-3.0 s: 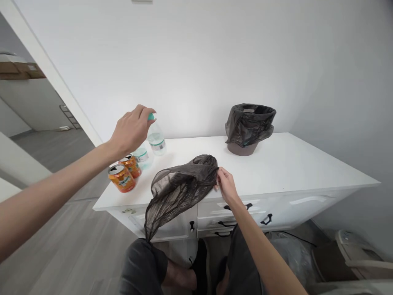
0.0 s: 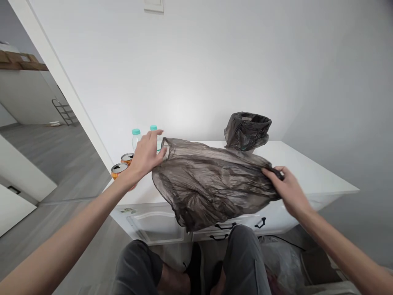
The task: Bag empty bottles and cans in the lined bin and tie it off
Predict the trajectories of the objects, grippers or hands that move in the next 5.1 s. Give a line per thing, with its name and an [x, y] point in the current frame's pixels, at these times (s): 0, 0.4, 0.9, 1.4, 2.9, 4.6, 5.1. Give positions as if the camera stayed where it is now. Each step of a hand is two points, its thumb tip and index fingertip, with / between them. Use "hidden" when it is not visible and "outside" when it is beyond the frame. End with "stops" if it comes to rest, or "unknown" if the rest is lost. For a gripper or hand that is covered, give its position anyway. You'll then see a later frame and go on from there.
spare black trash bag: [212, 182] [202, 189] [199, 184] [200, 185] [193, 187] [192, 177] [195, 177]
left hand: [172, 148]/[170, 138] [195, 193]/[195, 183] [186, 221]/[198, 198] [165, 201]/[180, 196] [191, 206]/[200, 200] [192, 189]/[196, 178] [182, 189]/[187, 174]
right hand: [260, 169]/[265, 171] [233, 175]/[233, 179] [240, 203]/[232, 187] [241, 189]/[238, 189] [189, 161]/[190, 164] unknown

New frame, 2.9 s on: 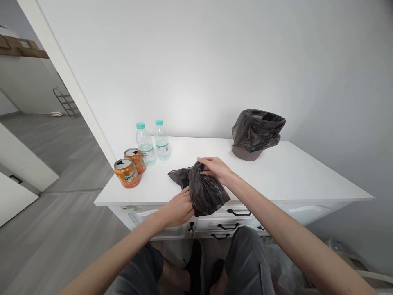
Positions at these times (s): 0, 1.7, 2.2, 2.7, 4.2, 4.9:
spare black trash bag: [201, 188] [200, 176] [205, 178] [255, 171] [264, 170] [264, 170]
left hand: [196, 206]/[206, 200] [198, 188]/[201, 176] [188, 188]/[192, 172] [183, 177]/[183, 171] stops

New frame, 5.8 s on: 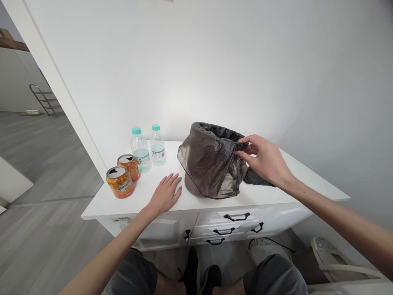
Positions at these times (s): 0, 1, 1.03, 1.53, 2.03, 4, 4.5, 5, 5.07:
clear bottle with teal cap: [158, 147] [158, 147] [158, 147] [160, 143] [229, 90] hidden hidden hidden hidden
clear bottle with teal cap: [141, 151] [141, 151] [141, 151] [141, 151] [141, 151] [143, 144] [176, 142] [225, 139] [223, 138]
left hand: [181, 188]/[182, 179] [177, 183]/[180, 174] [175, 180]/[179, 170] [168, 131]/[162, 125] [248, 65]/[238, 41] [151, 129]/[144, 124] unknown
right hand: [236, 150]/[237, 146] [239, 183]/[237, 181] [239, 182]/[236, 181] [240, 182]/[236, 182] [241, 183]/[237, 184] stops

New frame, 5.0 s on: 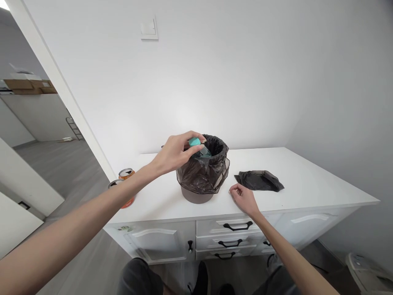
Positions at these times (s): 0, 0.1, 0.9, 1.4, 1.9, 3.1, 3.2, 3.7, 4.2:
clear bottle with teal cap: [201, 150] [198, 149] [194, 148] [195, 156] [187, 154] stops
orange soda can: [128, 176] [128, 176] [128, 176] [128, 176] hidden [198, 151] stops
orange soda can: [123, 196] [123, 196] [123, 196] [123, 196] [123, 196] [123, 196] [123, 196] [123, 195] [182, 131]
left hand: [204, 147]/[206, 145] [202, 145]/[204, 143] [193, 143]/[193, 138] [202, 156]/[209, 152] unknown

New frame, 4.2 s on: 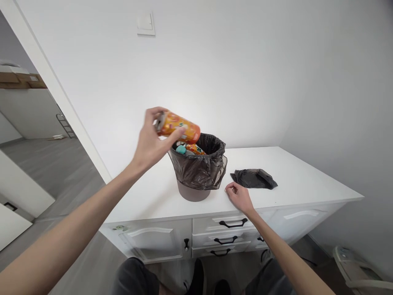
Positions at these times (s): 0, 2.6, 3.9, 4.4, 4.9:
black bin liner: [199, 164] [192, 162] [193, 148] [191, 141] [189, 136]
orange soda can: [179, 128] [198, 148] hidden hidden hidden
left hand: [182, 129]/[166, 112] [166, 129]/[175, 141] [127, 133]/[118, 122] unknown
right hand: [229, 189]/[226, 191] [213, 142]/[213, 147] [273, 144]/[271, 140] unknown

